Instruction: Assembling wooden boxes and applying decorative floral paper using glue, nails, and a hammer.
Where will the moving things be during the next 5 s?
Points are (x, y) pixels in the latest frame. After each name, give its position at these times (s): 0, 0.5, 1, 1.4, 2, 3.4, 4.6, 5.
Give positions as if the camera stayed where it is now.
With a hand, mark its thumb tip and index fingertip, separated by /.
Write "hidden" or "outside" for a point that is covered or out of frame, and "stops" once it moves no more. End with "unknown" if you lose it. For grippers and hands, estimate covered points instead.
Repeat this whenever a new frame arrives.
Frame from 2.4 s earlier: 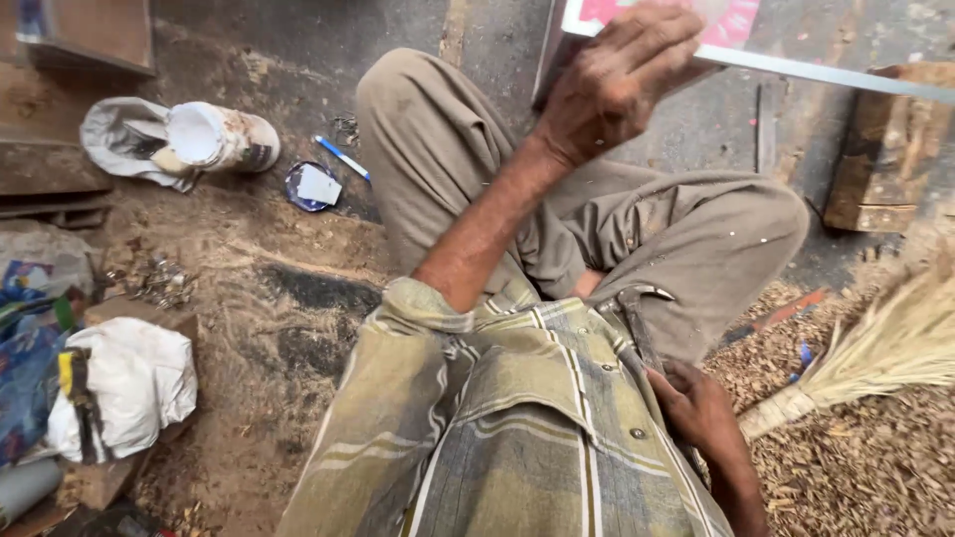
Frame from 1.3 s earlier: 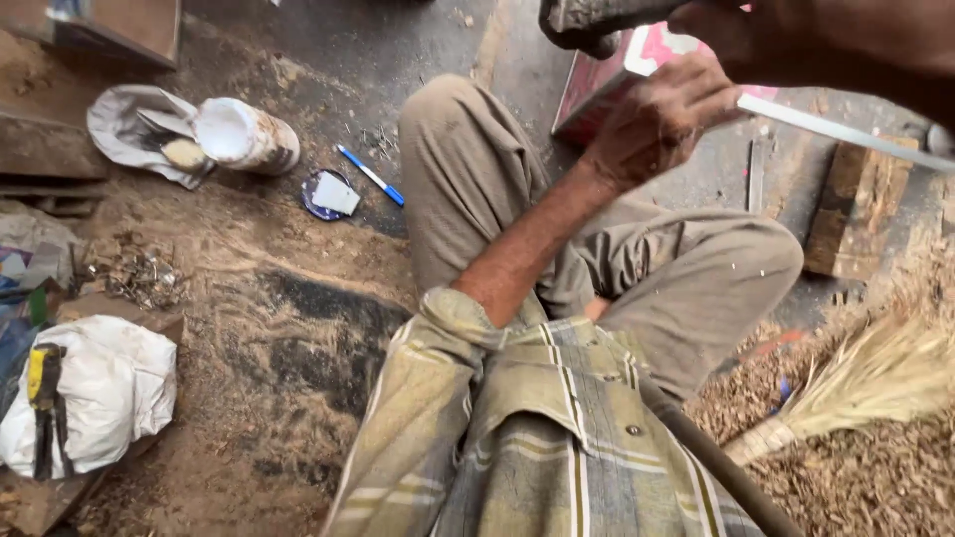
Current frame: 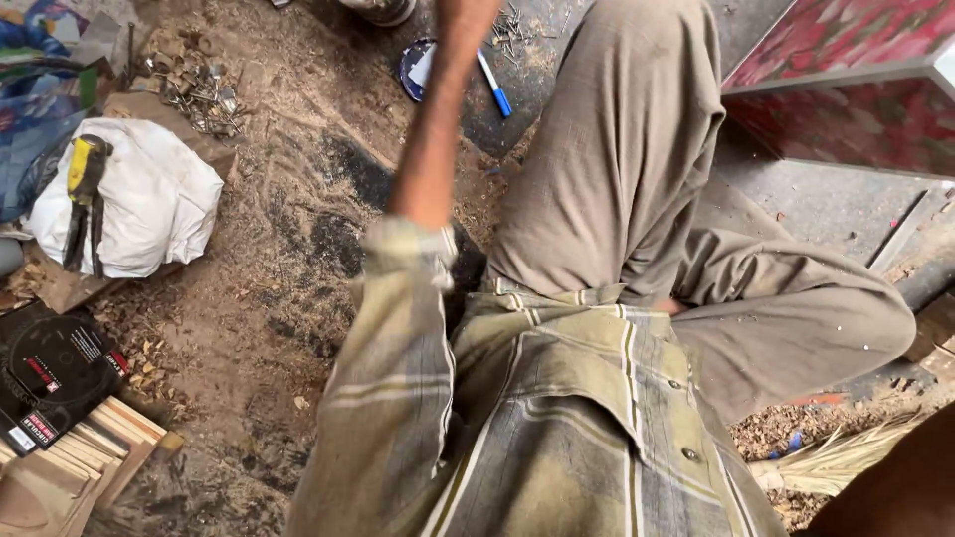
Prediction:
pink floral wooden box: (851, 82) (851, 82) (851, 82) (851, 82) (851, 82) (880, 112) (862, 29) (913, 27)
claw hammer: hidden hidden outside outside outside outside (656, 387) (643, 393)
orange and black saw blade knife: (813, 400) (813, 400) (813, 400) (813, 400) (813, 400) (813, 400) (813, 400) (743, 418)
long silver metal edging strip: (836, 78) (836, 78) (836, 78) (897, 149) (889, 147) outside (901, 169) (891, 153)

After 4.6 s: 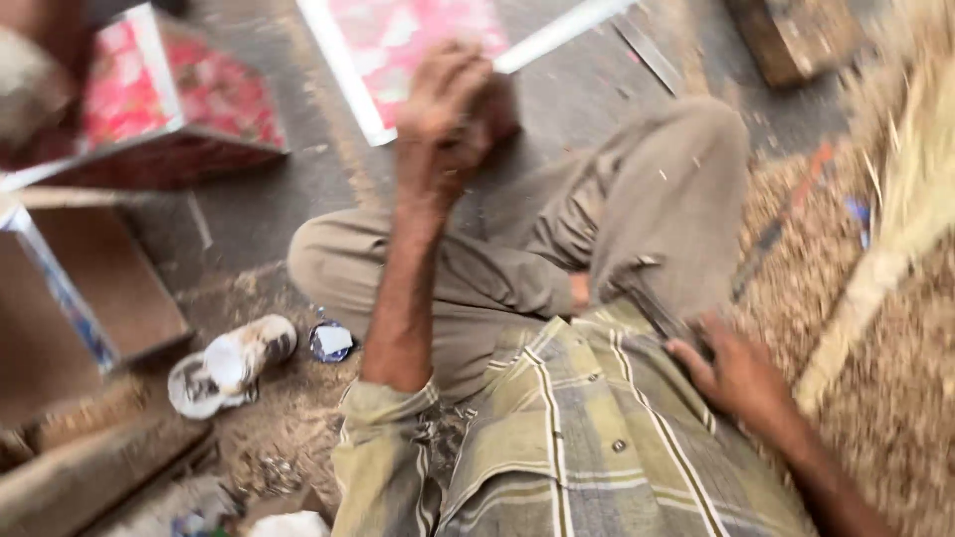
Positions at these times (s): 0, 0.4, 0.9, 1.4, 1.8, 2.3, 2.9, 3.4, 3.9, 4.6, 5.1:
pink floral wooden box: (410, 63) (424, 36) (407, 73) (416, 61) (417, 71) (409, 80) (418, 80) (399, 70) (393, 65) (395, 71) (402, 69)
claw hammer: (667, 321) (624, 308) stops
orange and black saw blade knife: (786, 212) (787, 237) (834, 206) (551, 69) (496, 55) (499, 74) (711, 84) (755, 192) stops
long silver metal edging strip: (555, 36) (558, 31) (556, 40) (573, 37) (577, 31) (540, 46) (554, 57) (539, 57) (534, 60) (485, 54) (481, 41)
left hand: (471, 98)/(489, 67) (502, 68)/(502, 54) (498, 83)/(496, 66) (512, 88)/(505, 74) (501, 86)/(491, 71) (493, 89)/(482, 72) (501, 96)/(491, 82) (497, 99)/(498, 80) (501, 96)/(491, 84) (491, 93)/(479, 85) (493, 93)/(480, 81)
right hand: (676, 328)/(697, 309) (775, 208)/(790, 223) (811, 273)/(797, 276) (629, 109)/(609, 79) (544, 76)/(536, 86) (534, 100)/(518, 92) (730, 146)/(724, 135) (584, 116)/(591, 106) (583, 45)/(570, 43) outside outside/(465, 5)

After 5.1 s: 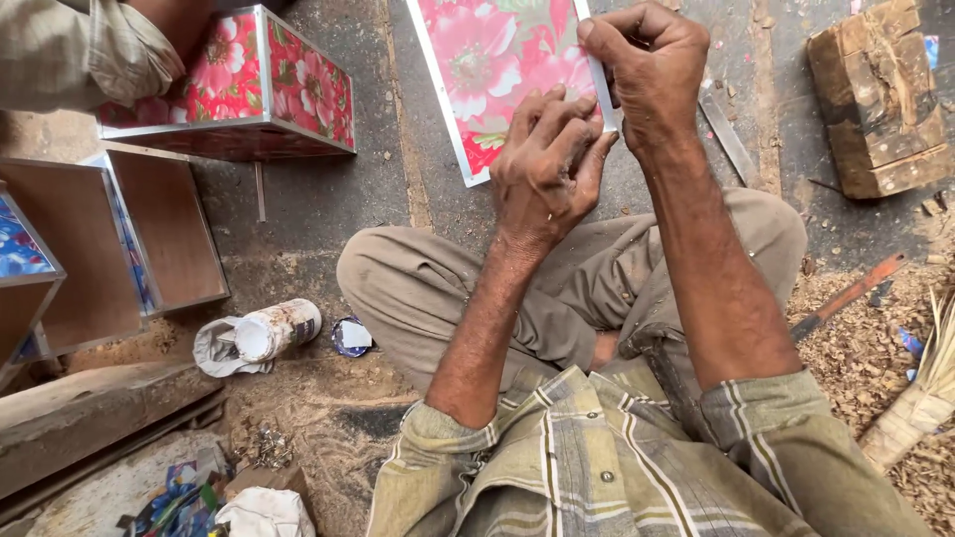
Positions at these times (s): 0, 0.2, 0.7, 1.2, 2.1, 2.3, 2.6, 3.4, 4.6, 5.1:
pink floral wooden box: (504, 82) (528, 80) (530, 82) (541, 81) (585, 124) (588, 124) (618, 102) (649, 56) (590, 59) (590, 59)
claw hammer: (667, 380) (667, 380) (667, 380) (667, 380) (667, 380) (667, 380) (667, 380) (743, 299) hidden hidden
long silver metal edging strip: (597, 72) (601, 62) (581, 34) (590, 37) (638, 118) (647, 119) (665, 103) (645, 126) (469, 164) (469, 164)
left hand: (603, 131)/(592, 117) (564, 58)/(545, 37) outside outside unknown
right hand: (590, 25)/(593, 32) (588, 24)/(594, 26) (581, 27)/(589, 34) outside (685, 98)/(707, 124) (708, 109)/(715, 136) (697, 307)/(720, 314) (778, 341)/(790, 318) unknown

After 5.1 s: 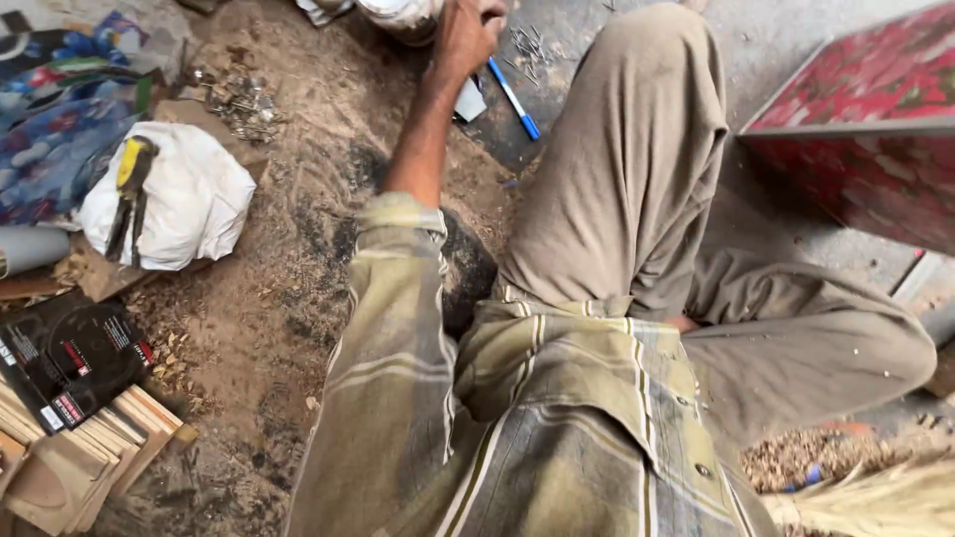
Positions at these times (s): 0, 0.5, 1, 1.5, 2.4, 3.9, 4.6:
pink floral wooden box: (865, 127) (865, 127) (865, 127) (865, 127) (865, 127) (847, 128) (928, 143)
claw hammer: hidden outside outside outside outside outside (747, 396)
long silver metal edging strip: (858, 128) (858, 128) outside outside outside outside outside
left hand: (503, 12)/(497, 3) (495, 13)/(491, 4) outside outside outside outside (889, 189)/(915, 124)

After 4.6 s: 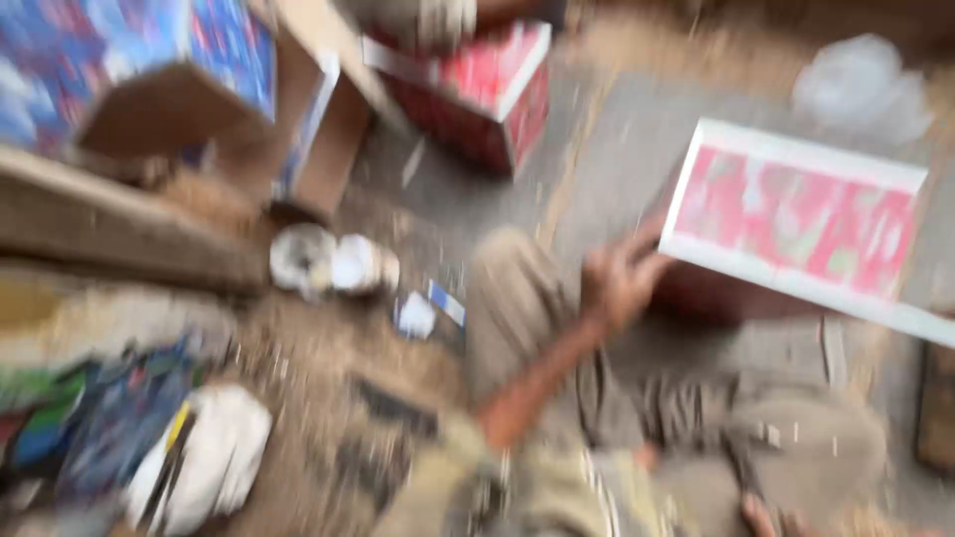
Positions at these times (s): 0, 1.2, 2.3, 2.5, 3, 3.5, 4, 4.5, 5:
pink floral wooden box: (783, 224) (763, 224) (763, 224) (763, 224) (763, 224) (763, 224) (763, 224) (743, 239) (755, 233)
claw hammer: (749, 477) (735, 442) (727, 442) (722, 441) (725, 414) (770, 300) (857, 250) (809, 247) (760, 280)
left hand: (676, 258)/(666, 219) (423, 236)/(426, 227) (409, 241)/(412, 227) (420, 230)/(427, 222) (656, 217)/(654, 180) (676, 228)/(674, 191) (679, 233)/(676, 191) (672, 256)/(679, 193) (662, 253)/(682, 191)
right hand: (736, 434)/(770, 448) (737, 461)/(757, 486) (729, 484)/(734, 471) (724, 468)/(739, 476) (722, 432)/(737, 457) (754, 334)/(766, 341) (815, 286)/(824, 273) (752, 288)/(767, 274) (743, 286)/(764, 276)

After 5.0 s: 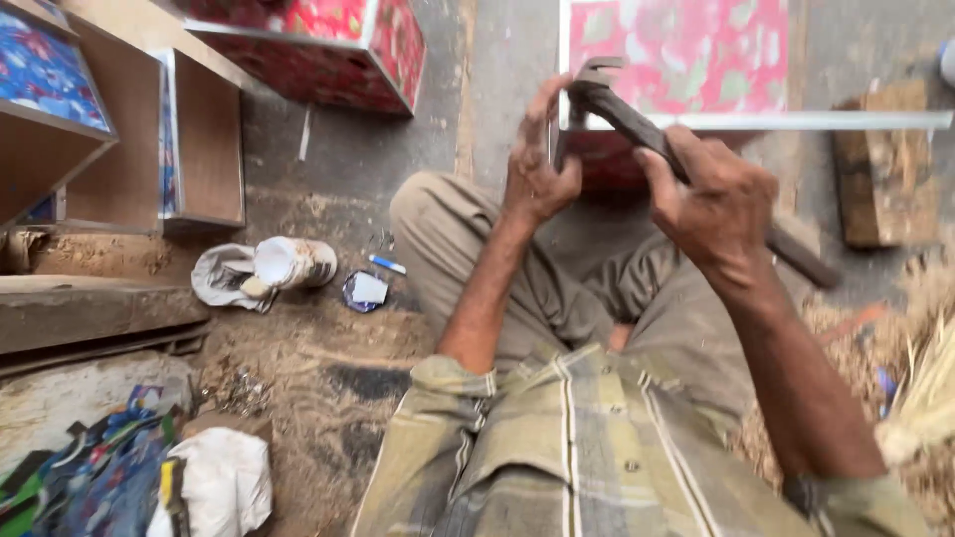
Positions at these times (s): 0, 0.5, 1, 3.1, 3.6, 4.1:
pink floral wooden box: (671, 82) (651, 65) (665, 64) hidden hidden (604, 89)
claw hammer: (657, 146) (726, 327) (738, 359) stops
orange and black saw blade knife: (851, 324) (851, 324) (851, 324) (898, 172) (803, 131) outside
long silver metal edging strip: (768, 121) (768, 121) (768, 121) hidden hidden (852, 121)
left hand: (566, 149)/(555, 73) (644, 62)/outside (751, 24)/outside unknown
right hand: (651, 156)/(669, 137) (725, 339)/(747, 342) (734, 239)/(772, 226) (916, 241)/outside (827, 159)/(820, 143) outside

